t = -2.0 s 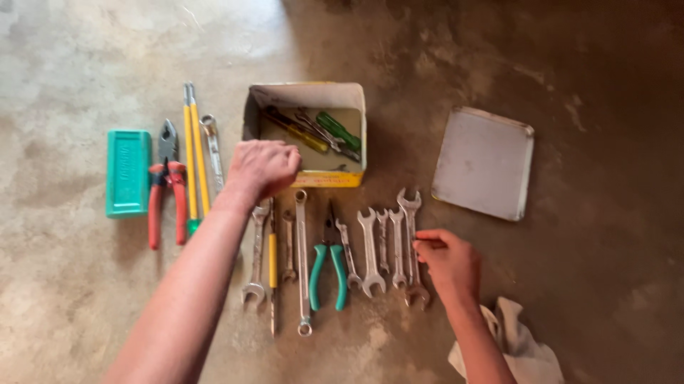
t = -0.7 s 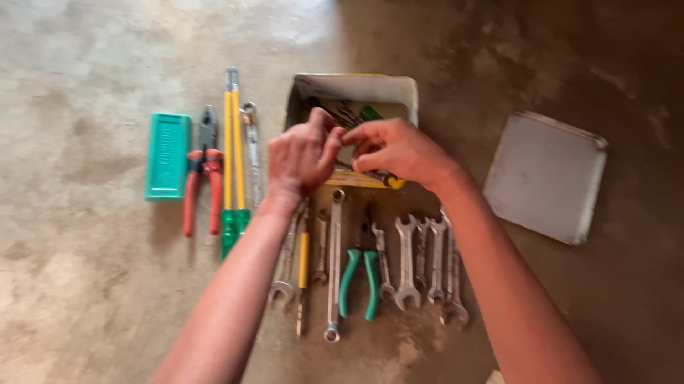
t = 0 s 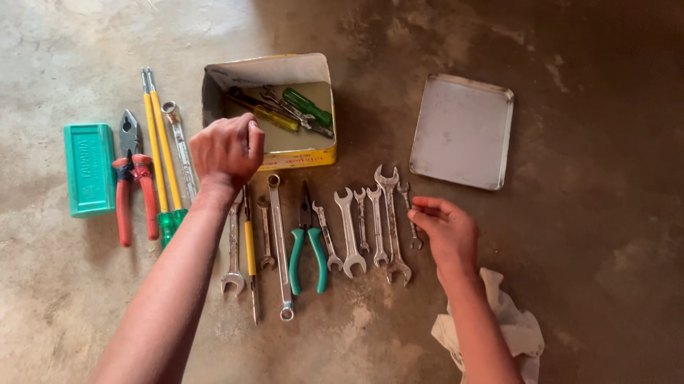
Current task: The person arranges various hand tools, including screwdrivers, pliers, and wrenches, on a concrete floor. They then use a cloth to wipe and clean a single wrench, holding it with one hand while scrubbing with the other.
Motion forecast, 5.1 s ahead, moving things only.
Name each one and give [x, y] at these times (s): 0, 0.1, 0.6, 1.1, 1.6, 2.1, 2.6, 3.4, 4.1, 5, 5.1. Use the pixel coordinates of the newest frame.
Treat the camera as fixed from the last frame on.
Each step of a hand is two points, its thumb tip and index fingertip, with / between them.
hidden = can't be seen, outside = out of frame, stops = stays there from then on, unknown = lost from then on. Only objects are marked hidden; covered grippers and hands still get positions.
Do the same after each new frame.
medium silver open-end wrench: hidden hidden hidden hidden hidden [302, 118] [457, 219] [435, 223] [431, 215] stops
small yellow screwdriver: [267, 114] [267, 114] [267, 114] [267, 114] [267, 114] [267, 114] [267, 114] [267, 114] [267, 114] [290, 111] [318, 110]
left hand: [252, 123]/[250, 136] [252, 123]/[250, 137] [251, 124]/[250, 140] [278, 129]/[256, 152] [272, 134]/[261, 154] [233, 95]/[230, 102] [391, 194]/[381, 166] [381, 201]/[365, 165] [267, 151]/[268, 161] [274, 135]/[264, 131] [291, 151]/[276, 120]
right hand: [413, 214]/[416, 202] [411, 219]/[415, 207] [413, 216]/[415, 208] [304, 147]/[300, 140] [282, 135]/[283, 138] [312, 84]/[314, 89] [456, 213]/[457, 231] [432, 223]/[447, 218] [337, 168]/[345, 162] [294, 127]/[301, 116] [324, 137]/[335, 125]

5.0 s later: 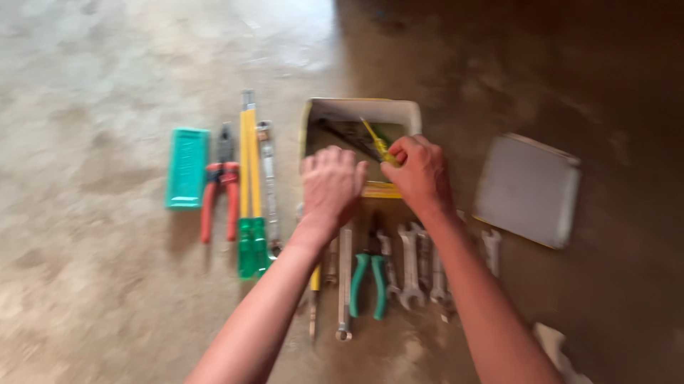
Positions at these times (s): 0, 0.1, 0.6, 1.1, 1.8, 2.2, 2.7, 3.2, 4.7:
small yellow screwdriver: [382, 146] [410, 149] [516, 273] [512, 271] [506, 270] stops
slim silver open-end wrench: [362, 142] [362, 142] [362, 142] [362, 142] [362, 142] [357, 139] [506, 185] [538, 268] [517, 266]
short green-handled screwdriver: [391, 147] [391, 147] [391, 147] [391, 147] [391, 147] [391, 147] [391, 147] [391, 147] [368, 125]
left hand: [366, 167]/[355, 161] [388, 184]/[380, 155] [516, 301]/[521, 267] [433, 209]/[423, 171] [345, 160]/[339, 163] [345, 162]/[338, 165] [427, 232]/[425, 192] [527, 296]/[541, 257] [357, 195]/[338, 164]
right hand: [386, 162]/[394, 152] [417, 174]/[428, 165] [526, 297]/[533, 288] [528, 248]/[535, 251] [361, 145]/[364, 142] [366, 150]/[361, 136] [512, 202]/[535, 186] [552, 282]/[563, 270] [361, 132]/[367, 110]

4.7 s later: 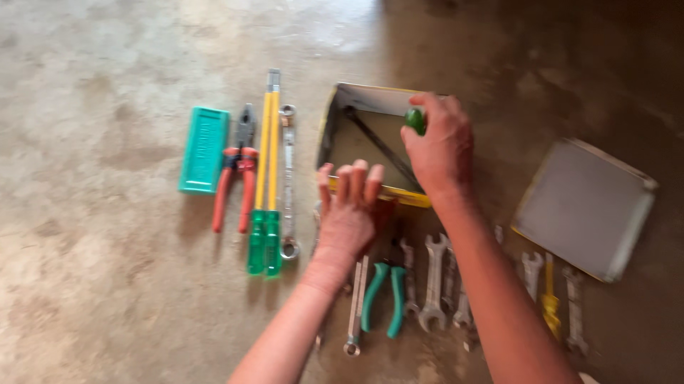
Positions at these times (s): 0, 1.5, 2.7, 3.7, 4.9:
short green-handled screwdriver: [416, 122] [608, 313] stops
long dark socket wrench: [383, 147] [383, 147] [297, 187] [248, 335] [248, 335]
left hand: [394, 202]/[376, 165] [403, 218]/[377, 172] [347, 232]/[310, 188] [109, 353]/[45, 325] outside
right hand: [407, 130]/[418, 105] [526, 166]/[549, 155] [313, 201]/[307, 189] [192, 376]/[192, 361] unknown

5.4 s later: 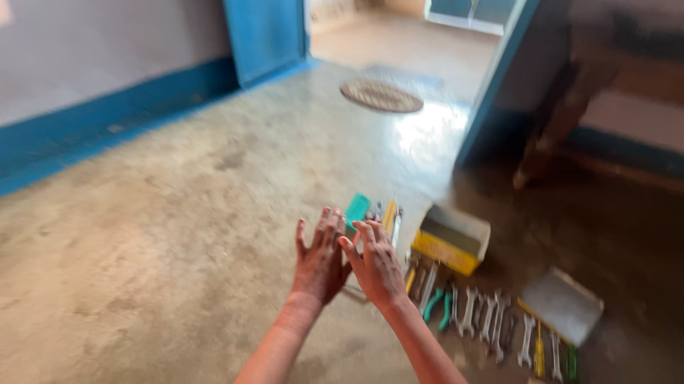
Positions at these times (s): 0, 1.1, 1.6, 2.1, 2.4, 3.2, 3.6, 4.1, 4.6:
long dark socket wrench: [353, 293] [353, 293] [318, 299] [317, 286] [324, 287] [322, 290] [324, 285] [320, 286] [317, 290]
off-white cloth rag: hidden [415, 298] [327, 264] [338, 260] [311, 299] [356, 259] [321, 296] [337, 282] [356, 268]
left hand: [357, 255]/[341, 216] [331, 264]/[322, 238] [290, 311]/[292, 297] [288, 304]/[284, 290] [287, 310]/[286, 294] [291, 305]/[288, 293] [290, 308]/[286, 293] [290, 302]/[286, 289] [287, 302]/[282, 291]
right hand: [343, 239]/[357, 221] [410, 302]/[416, 290] [326, 287]/[321, 265] [340, 276]/[330, 260] [313, 313]/[303, 299] [356, 278]/[347, 263] [323, 316]/[309, 301] [333, 297]/[324, 279] [348, 285]/[340, 269]

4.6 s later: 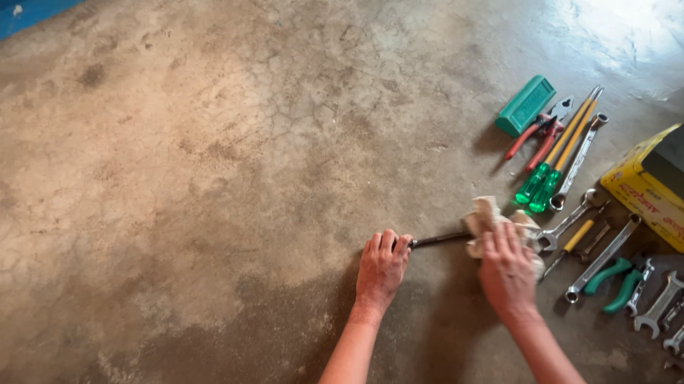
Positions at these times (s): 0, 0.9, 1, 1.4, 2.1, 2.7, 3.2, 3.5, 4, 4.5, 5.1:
long dark socket wrench: [439, 240] [450, 236] [447, 234] [444, 233] [435, 235] [439, 233] [438, 234] [444, 231] [441, 231] [437, 233] [440, 226]
off-white cloth rag: [502, 233] [445, 249] [461, 244] [457, 244] [474, 244] [498, 230] [508, 225] [463, 243] [515, 220] [486, 234] [460, 239]
right hand: [490, 255]/[485, 231] [434, 266]/[426, 244] [454, 264]/[444, 241] [445, 263]/[439, 236] [460, 261]/[454, 236] [485, 246]/[477, 225] [497, 247]/[486, 221] [462, 263]/[442, 236] [501, 239]/[491, 212] [478, 251]/[464, 224] [451, 261]/[440, 236]

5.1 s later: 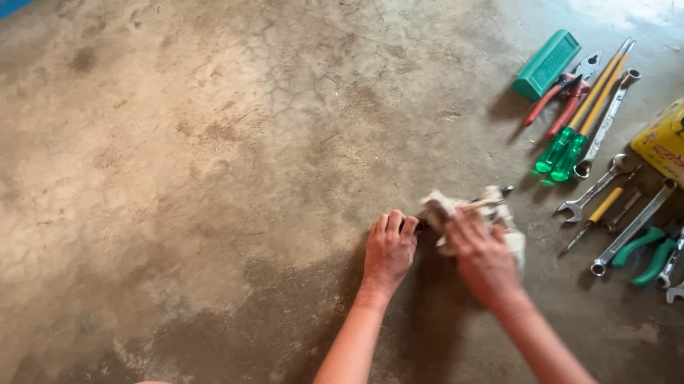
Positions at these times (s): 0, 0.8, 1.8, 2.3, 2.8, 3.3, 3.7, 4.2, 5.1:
long dark socket wrench: [451, 210] [446, 220] [448, 219] [442, 222] [453, 214] [450, 224] [440, 223] [446, 207] [444, 229]
off-white cloth rag: [472, 224] [492, 224] [529, 216] [493, 227] [460, 243] [531, 222] [486, 232] [470, 243] [497, 225]
right hand: [463, 247]/[451, 221] [487, 242]/[472, 215] [508, 226]/[507, 200] [484, 248]/[470, 218] [445, 263]/[437, 235] [512, 230]/[505, 206] [479, 248]/[462, 222] [456, 262]/[440, 236] [491, 244]/[474, 213]

